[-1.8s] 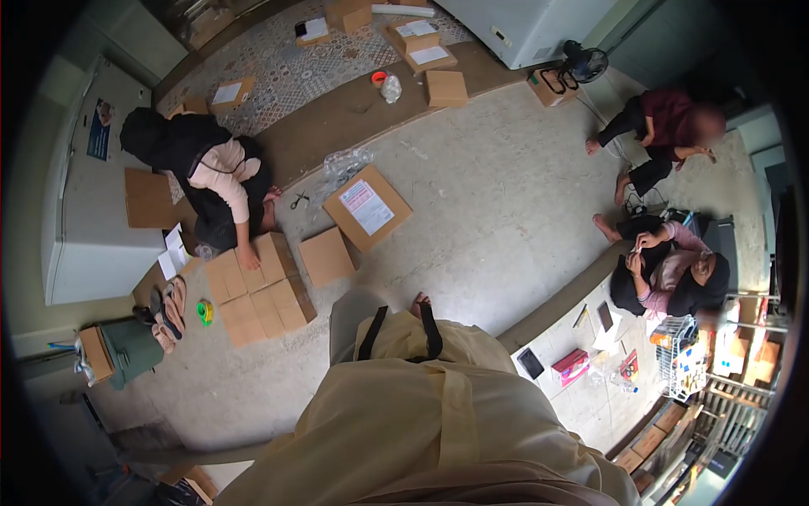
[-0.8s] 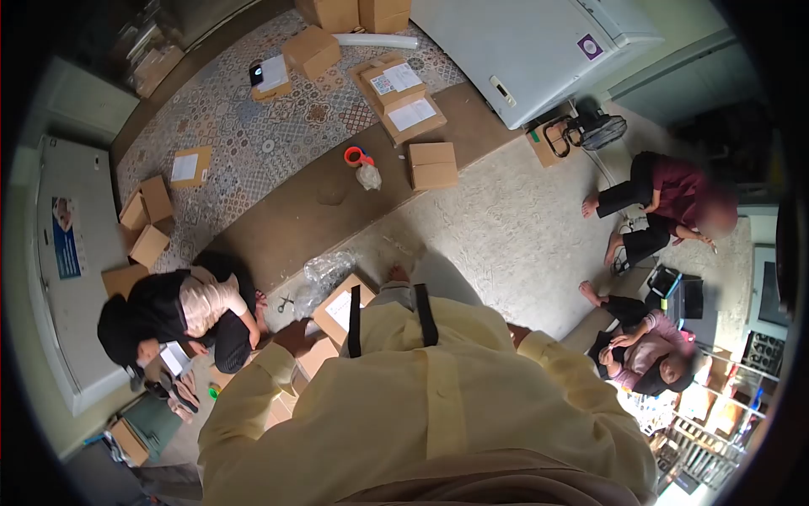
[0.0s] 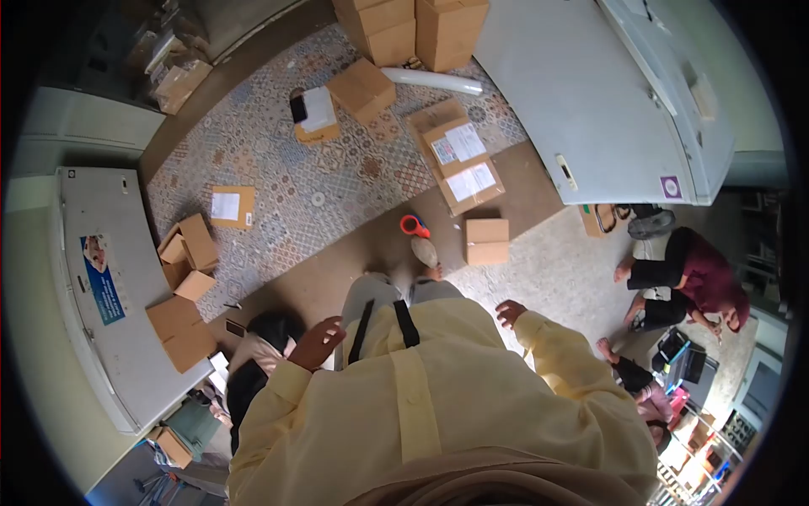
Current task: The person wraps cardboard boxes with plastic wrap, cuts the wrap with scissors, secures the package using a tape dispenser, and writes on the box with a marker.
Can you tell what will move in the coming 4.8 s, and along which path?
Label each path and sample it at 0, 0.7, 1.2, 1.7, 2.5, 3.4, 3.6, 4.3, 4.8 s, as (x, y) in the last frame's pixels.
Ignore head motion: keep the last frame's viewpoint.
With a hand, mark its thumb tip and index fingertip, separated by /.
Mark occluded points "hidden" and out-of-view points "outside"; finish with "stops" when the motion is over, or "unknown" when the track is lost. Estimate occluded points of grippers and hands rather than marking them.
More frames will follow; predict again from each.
small plain taped cardboard box: (487, 240) (487, 240) (487, 240) (487, 240) (488, 245) (416, 144) (381, 105) (364, 84) (365, 84)
left hand: (342, 334)/(338, 318) (275, 209)/(289, 202) (297, 152)/(300, 145) (382, 118)/(385, 115) (483, 239)/(493, 223) (372, 118)/(375, 131) (331, 118)/(334, 120) (331, 104)/(331, 90) (331, 131)/(336, 123)
right hand: (499, 315)/(495, 309) (362, 278)/(368, 274) (382, 252)/(386, 249) (445, 229)/(449, 229) (487, 246)/(493, 272) (425, 159)/(424, 156) (390, 112)/(397, 111) (368, 94)/(376, 94) (366, 90)/(373, 94)

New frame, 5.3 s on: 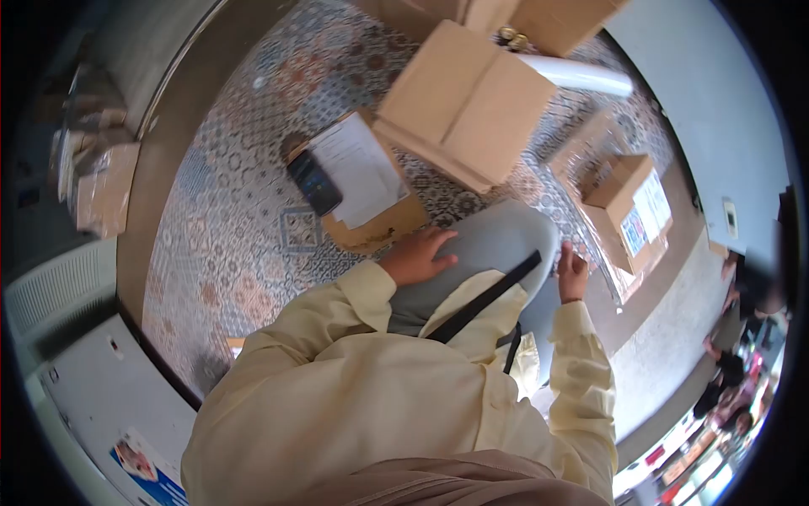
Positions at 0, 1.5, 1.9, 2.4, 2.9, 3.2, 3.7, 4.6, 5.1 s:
roll of clear plastic wrap: (573, 73) (595, 82) (640, 115) (692, 248) (618, 273) (600, 257) (593, 251) (593, 253) (602, 257)
left hand: (454, 262)/(453, 235) (549, 87)/(565, 60) (613, 105)/(624, 85) (683, 228)/(693, 186) (582, 252)/(605, 246) (571, 233)/(585, 222) (564, 204)/(565, 200) (555, 212)/(555, 211) (561, 214)/(564, 215)
right hand: (564, 243)/(556, 256) (589, 277)/(588, 272) (596, 266)/(588, 261) (598, 227)/(599, 218) (623, 309)/(623, 291) (598, 307)/(614, 287) (600, 308)/(602, 304) (598, 316)/(600, 313) (604, 317)/(605, 315)

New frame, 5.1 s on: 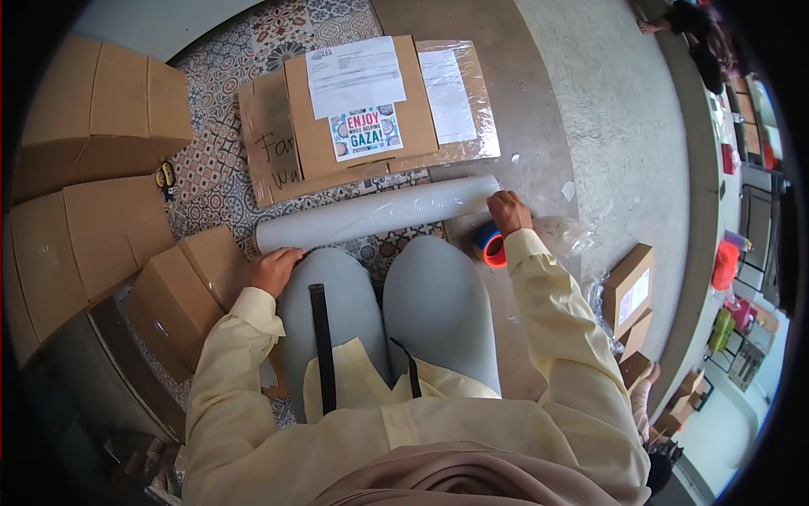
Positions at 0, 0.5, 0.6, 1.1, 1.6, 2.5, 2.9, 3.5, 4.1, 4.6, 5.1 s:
roll of clear plastic wrap: (379, 211) (375, 208) (375, 207) (369, 208) (363, 206) (365, 214) (367, 219) (371, 267) outside outside outside
left hand: (296, 257)/(301, 252) (291, 257)/(297, 253) (291, 261)/(298, 257) (283, 261)/(292, 256) (278, 256)/(285, 250) (271, 269)/(276, 264) (269, 265)/(273, 260) (192, 267)/(205, 257) (73, 314)/(79, 303) (125, 490)/(132, 490) outside
right hand: (494, 204)/(492, 202) (439, 193)/(428, 175) (417, 195)/(407, 179) (395, 215)/(388, 208) (472, 181)/(477, 175) (475, 230)/(471, 223) (500, 223)/(497, 219) (575, 205)/(569, 198) (712, 229)/(709, 219) (725, 331)/(723, 328) (722, 328)/(723, 323)

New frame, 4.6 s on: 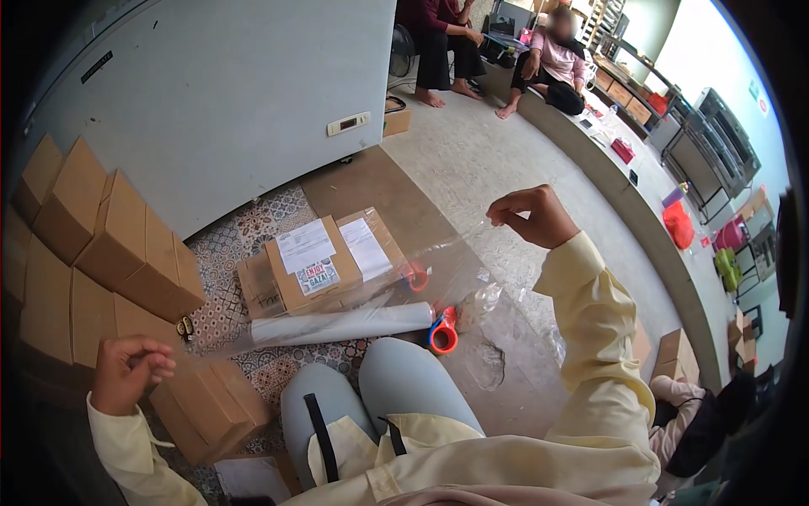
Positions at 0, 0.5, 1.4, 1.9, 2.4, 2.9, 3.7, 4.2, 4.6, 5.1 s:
roll of clear plastic wrap: (341, 325) (342, 329) (309, 308) (306, 272) (351, 345) stops
left hand: (155, 352)/(162, 351) (249, 473)/(258, 469) (150, 158)/(144, 162) (222, 167)/(225, 167) (274, 242)/(266, 232) (251, 224)/(251, 224) (285, 247)/(283, 251) stops
right hand: (501, 214)/(493, 213) (526, 220)/(517, 216) (417, 99)/(413, 96) (340, 132)/(341, 130) (338, 215)/(338, 209) (302, 225)/(303, 225) (317, 231)/(330, 227) (363, 224)/(372, 217) (329, 220)/(331, 220) (321, 231)/(329, 230)

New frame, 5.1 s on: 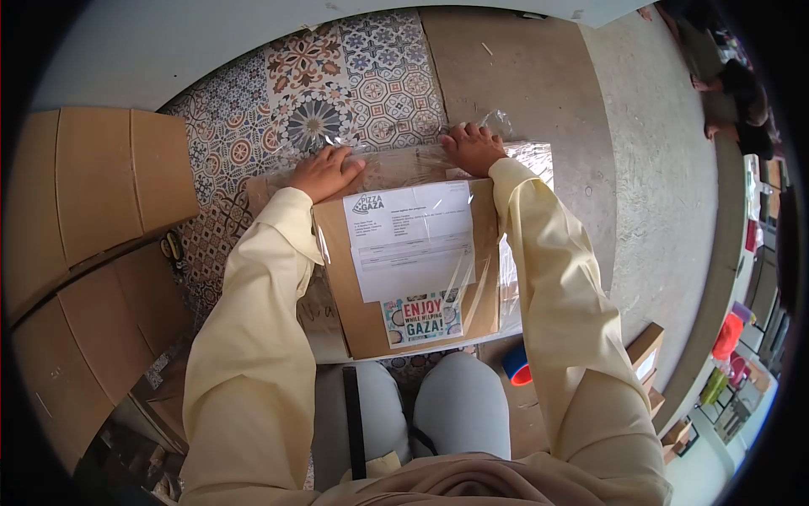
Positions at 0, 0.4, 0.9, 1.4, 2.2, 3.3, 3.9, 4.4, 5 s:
roll of clear plastic wrap: (423, 353) (423, 353) (423, 353) (423, 353) (423, 353) (414, 358) (408, 349) stops
stack of two labelled cardboard boxes: (408, 257) (415, 263) (412, 258) (412, 239) stops
black and yellow scissors: (173, 250) (173, 250) (173, 250) (173, 250) (173, 250) (173, 250) (173, 250) (193, 296) (564, 407)
left hand: (359, 164)/(345, 148) (363, 163)/(331, 150) (325, 139)/(290, 157) (287, 183)/(256, 158) (427, 327)/(420, 298) (300, 358)/(298, 346) (193, 259)/(178, 262) (189, 309)/(214, 301) (479, 414)/(473, 394)
right hand: (444, 139)/(455, 133) (449, 141)/(474, 144) (482, 127)/(507, 152) (516, 175)/(531, 132) (437, 333)/(442, 310) (542, 323)/(530, 323) (558, 325)/(569, 310) (378, 358)/(345, 353) (587, 406)/(581, 397)

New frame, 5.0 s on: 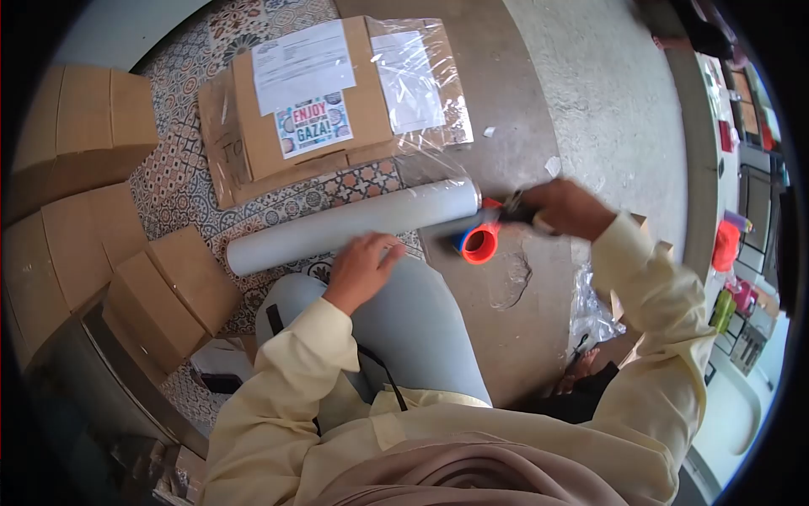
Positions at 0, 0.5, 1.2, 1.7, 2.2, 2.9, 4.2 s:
roll of clear plastic wrap: (354, 225) (356, 230) (353, 231) (348, 230) (333, 235) (356, 238) (356, 238)
black and yellow scissors: (499, 213) (508, 171) (477, 185) (431, 199) (354, 218) (344, 148) (491, 132)
left hand: (402, 253)/(395, 235) (404, 266)/(388, 233) (401, 267)/(385, 235) (386, 263)/(372, 235) (382, 266)/(368, 239) (346, 274)/(345, 261) (223, 246)/(227, 239)
right hand: (539, 221)/(526, 211) (533, 201)/(530, 164) (507, 192)/(506, 181) (459, 224)/(465, 195) (380, 242)/(396, 213) (333, 162)/(337, 137) (476, 178)/(476, 175)

